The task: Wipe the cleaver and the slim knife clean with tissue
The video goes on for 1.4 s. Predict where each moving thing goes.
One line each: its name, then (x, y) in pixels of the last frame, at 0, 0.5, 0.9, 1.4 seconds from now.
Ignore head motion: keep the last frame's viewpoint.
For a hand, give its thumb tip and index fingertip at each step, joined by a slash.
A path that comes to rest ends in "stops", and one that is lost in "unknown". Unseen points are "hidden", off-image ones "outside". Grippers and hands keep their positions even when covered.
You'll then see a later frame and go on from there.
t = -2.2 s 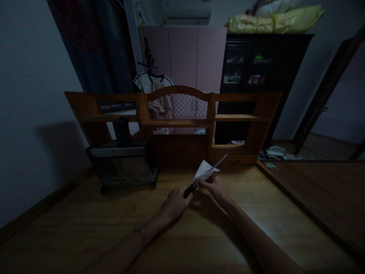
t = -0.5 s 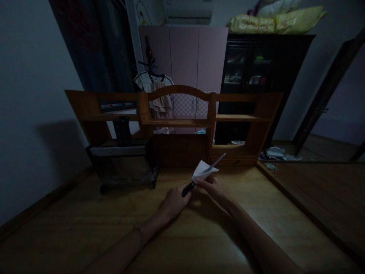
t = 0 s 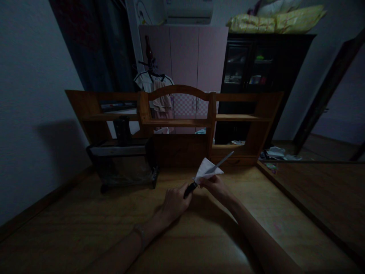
white tissue: (208, 169) (233, 158) (204, 170) (235, 157)
right hand: (200, 179)/(199, 180) (228, 160)/(227, 157) (198, 181)/(199, 181) (230, 160)/(228, 156)

